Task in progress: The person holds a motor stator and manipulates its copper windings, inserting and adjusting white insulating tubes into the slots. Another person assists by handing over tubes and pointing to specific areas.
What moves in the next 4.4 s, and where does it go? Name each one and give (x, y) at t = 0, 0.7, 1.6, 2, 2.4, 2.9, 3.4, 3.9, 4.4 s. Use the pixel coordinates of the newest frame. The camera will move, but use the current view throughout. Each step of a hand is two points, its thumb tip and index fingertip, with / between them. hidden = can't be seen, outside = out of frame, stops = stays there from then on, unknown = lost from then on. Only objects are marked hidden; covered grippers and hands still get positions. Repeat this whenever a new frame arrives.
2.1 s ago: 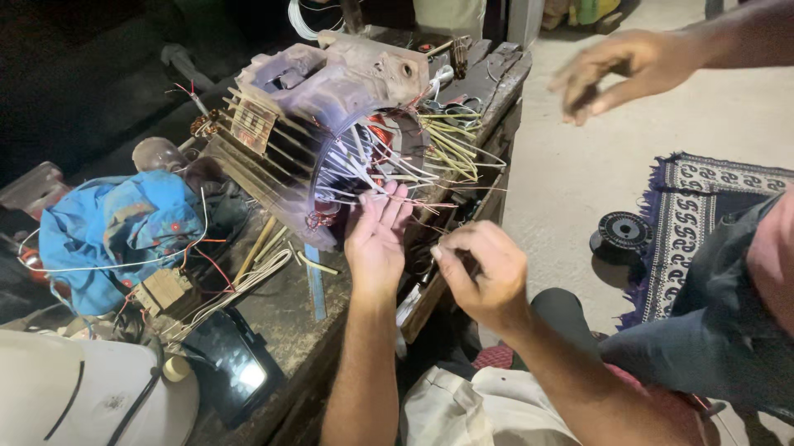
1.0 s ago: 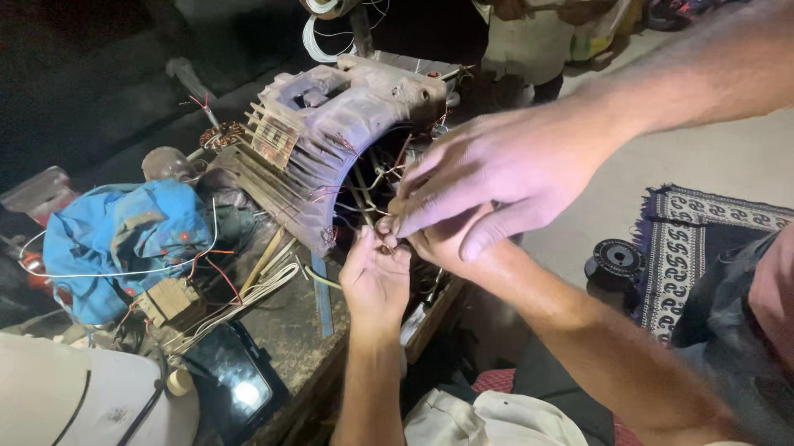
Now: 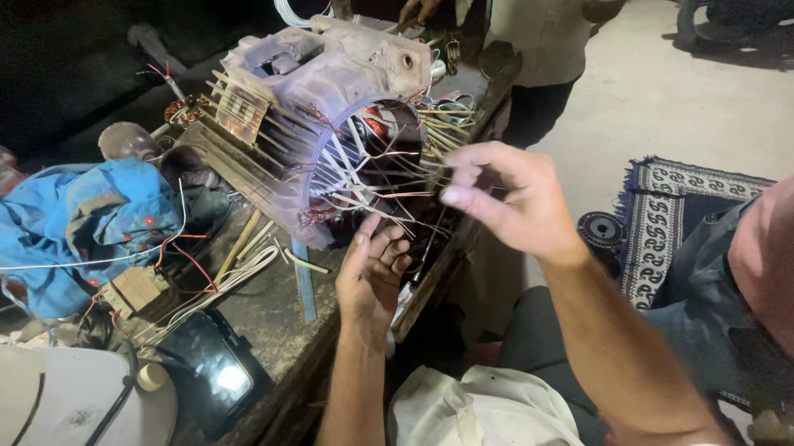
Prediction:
wooden tool drawer: (428, 266) (428, 266) (428, 266) (428, 266) (428, 266) (428, 266) (428, 266) (442, 248) (450, 235)
left hand: (361, 236)/(378, 216) (380, 232)/(391, 215) (409, 272)/(412, 262) (418, 276)/(421, 268) (420, 275)/(422, 267) (416, 279)/(416, 271) (401, 288)/(400, 280) (387, 298)/(386, 286) (374, 284)/(363, 267)
right hand: (439, 194)/(444, 169) (429, 192)/(431, 164) (421, 207)/(396, 190) (416, 204)/(395, 190) (388, 204)/(406, 190) (398, 184)/(411, 172) (407, 211)/(415, 217) (418, 313)/(419, 298) (379, 266)/(371, 228)

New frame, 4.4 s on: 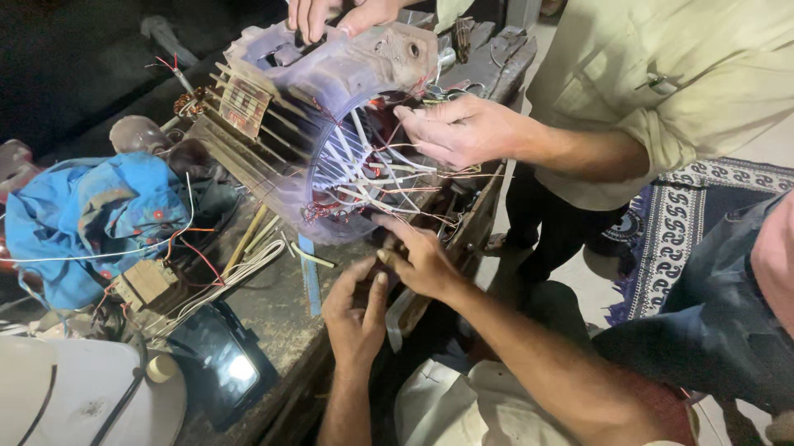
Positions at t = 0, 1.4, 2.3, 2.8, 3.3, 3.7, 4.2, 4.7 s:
wooden tool drawer: (457, 229) (457, 229) (457, 229) (457, 229) (457, 229) (457, 229) (441, 247) (455, 230)
left hand: (381, 278)/(370, 260) (376, 281)/(367, 270) (375, 283)/(367, 270) (372, 282)/(364, 269) (369, 279)/(361, 268) (376, 248)/(355, 244) (365, 254)/(364, 246) (379, 281)/(378, 274)
right hand: (387, 259)/(379, 221) (369, 247)/(370, 212) (364, 246)/(363, 212) (365, 247)/(371, 229) (379, 273)/(383, 255) (392, 307)/(397, 280) (386, 356)/(388, 329) (381, 261)/(379, 237)

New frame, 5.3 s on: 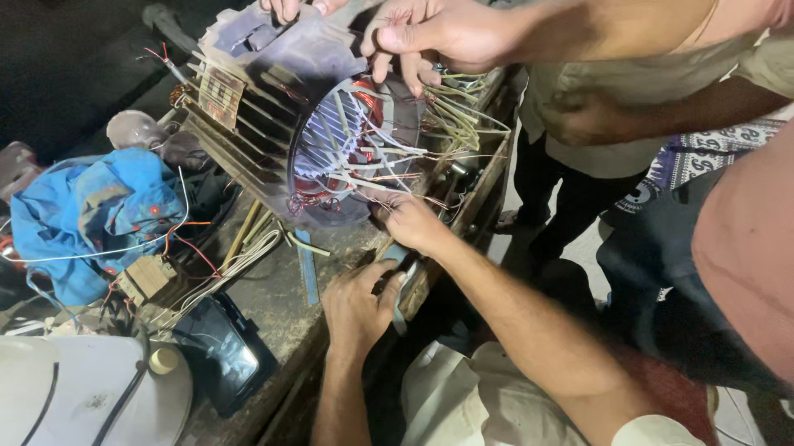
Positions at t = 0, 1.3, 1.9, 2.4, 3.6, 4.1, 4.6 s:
left hand: (400, 277)/(392, 265) (359, 256)/(356, 233) (363, 249)/(355, 231) (375, 225)/(372, 223) (350, 234)/(363, 228) (358, 242)/(370, 235) (381, 269)/(393, 265)
right hand: (369, 209)/(358, 191) (368, 217)/(358, 207) (368, 222)/(373, 223) (415, 279)/(409, 272) (366, 257)/(375, 244) (389, 306)/(393, 301) (348, 231)/(347, 203)

